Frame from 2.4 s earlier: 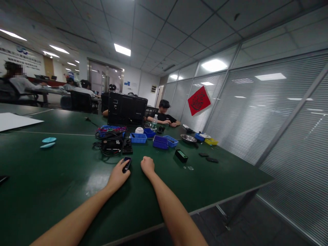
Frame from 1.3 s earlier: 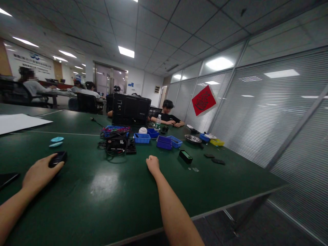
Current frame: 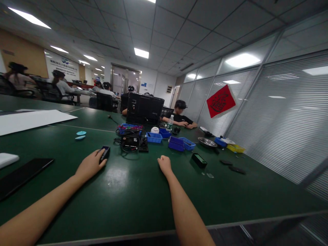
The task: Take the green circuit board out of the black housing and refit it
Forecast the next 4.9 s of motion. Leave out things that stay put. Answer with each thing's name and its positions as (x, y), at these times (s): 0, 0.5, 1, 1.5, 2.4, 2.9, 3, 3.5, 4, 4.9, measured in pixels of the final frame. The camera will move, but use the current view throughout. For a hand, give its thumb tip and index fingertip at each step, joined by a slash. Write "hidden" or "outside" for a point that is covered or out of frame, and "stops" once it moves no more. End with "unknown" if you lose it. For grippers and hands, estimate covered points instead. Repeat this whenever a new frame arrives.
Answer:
black plastic housing: (104, 154) (137, 159) (154, 162) (157, 161) (163, 160) (163, 160) (163, 160) (171, 157) (168, 147) (154, 164)
left hand: (106, 158)/(105, 149) (140, 166)/(140, 156) (158, 169)/(157, 154) (139, 159)/(145, 147) (150, 168)/(155, 164) (156, 173)/(160, 171) (150, 164)/(157, 158) (146, 164)/(153, 158) (151, 169)/(153, 156) (151, 167)/(153, 157)
right hand: (160, 160)/(162, 163) (159, 160)/(161, 163) (160, 159)/(161, 162) (142, 165)/(144, 158) (138, 165)/(137, 161) (160, 151)/(156, 159) (166, 150)/(165, 154) (168, 159)/(174, 159) (166, 151)/(172, 147) (175, 152)/(172, 154)

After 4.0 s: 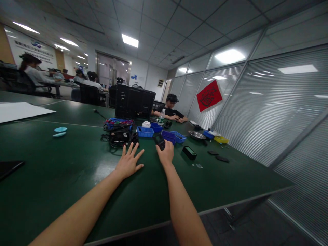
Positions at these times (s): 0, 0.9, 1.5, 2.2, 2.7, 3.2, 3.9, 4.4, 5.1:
black plastic housing: (159, 141) (146, 159) (145, 160) (142, 161) (142, 157) (143, 158) (144, 159) stops
green circuit board: hidden (162, 151) (163, 151) (158, 153) (156, 155) (157, 153) (163, 152) (163, 152) (148, 152)
left hand: (143, 164)/(144, 151) (142, 162)/(144, 152) (138, 161)/(142, 153) (135, 154)/(137, 152) (137, 154)/(134, 148) (138, 161)/(138, 150) (139, 163)/(138, 152) stops
right hand: (158, 145)/(164, 140) (167, 146)/(164, 147) (163, 152)/(166, 153) (161, 152)/(164, 152) (156, 154)/(160, 150) (157, 155)/(159, 153) (163, 156)/(168, 153) (164, 156)/(167, 152) (154, 157)/(153, 150)

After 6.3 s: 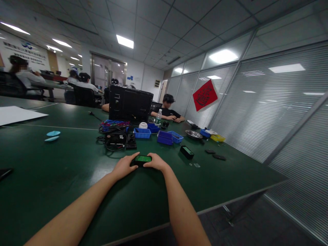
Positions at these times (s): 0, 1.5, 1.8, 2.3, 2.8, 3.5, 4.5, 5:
black plastic housing: (142, 161) (158, 152) (154, 151) (151, 152) (158, 152) (151, 156) (135, 157) (130, 159)
left hand: (137, 167)/(139, 153) (134, 163)/(136, 152) (134, 163)/(136, 152) (134, 164)/(136, 152) (134, 164)/(136, 153) (137, 163)/(136, 154) (139, 165)/(140, 157) (130, 167)/(134, 160)
right hand: (144, 166)/(146, 158) (157, 155)/(162, 151) (156, 155)/(158, 150) (148, 156)/(152, 150) (156, 151)/(162, 148) (151, 153)/(154, 149) (145, 155)/(143, 155) (149, 153)/(146, 153)

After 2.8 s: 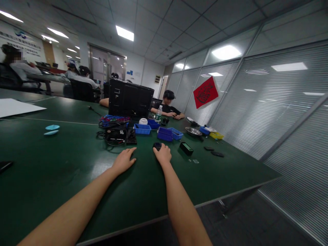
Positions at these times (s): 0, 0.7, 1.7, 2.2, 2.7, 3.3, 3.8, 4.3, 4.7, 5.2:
black plastic housing: (158, 148) (151, 152) (136, 152) (130, 154) (92, 152) (75, 147) (81, 148) (117, 151) (139, 153) (142, 151)
left hand: (135, 159)/(136, 148) (137, 158)/(136, 149) (139, 160)/(140, 152) (131, 162)/(134, 155) (94, 159)/(96, 151) (85, 147)/(68, 141) (85, 150)/(75, 146) (119, 155)/(112, 148) (141, 155)/(135, 145) (136, 157)/(134, 146)
right hand: (156, 147)/(162, 144) (151, 149)/(154, 145) (146, 150)/(144, 151) (149, 149)/(147, 149) (148, 149)/(146, 149) (153, 146)/(152, 146) (151, 147)/(150, 147) (150, 149)/(148, 148) (149, 149)/(147, 149) (139, 153)/(146, 145)

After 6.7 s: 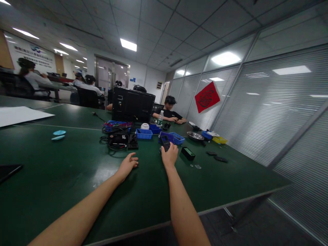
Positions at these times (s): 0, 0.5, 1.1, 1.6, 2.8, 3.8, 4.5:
black plastic housing: (165, 143) (157, 149) (147, 156) (146, 160) (148, 166) stops
green circuit board: hidden (165, 153) (165, 153) (165, 153) (157, 155) stops
left hand: (136, 162)/(136, 154) (138, 163)/(138, 153) (138, 164)/(139, 155) (140, 166)/(139, 151) (142, 167)/(144, 159) (142, 167)/(144, 159) (143, 172)/(145, 158)

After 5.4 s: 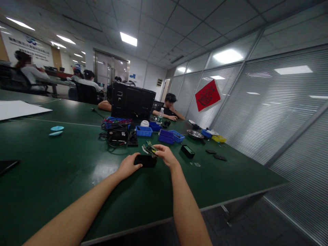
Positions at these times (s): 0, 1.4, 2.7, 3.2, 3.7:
black plastic housing: (146, 161) (146, 161) (159, 153) (153, 152) (153, 152)
green circuit board: (150, 150) (147, 157) (160, 150) (155, 150) hidden
right hand: (155, 153)/(154, 146) (151, 160)/(149, 153) (161, 151)/(163, 152) (153, 156)/(156, 150) (153, 154)/(157, 152)

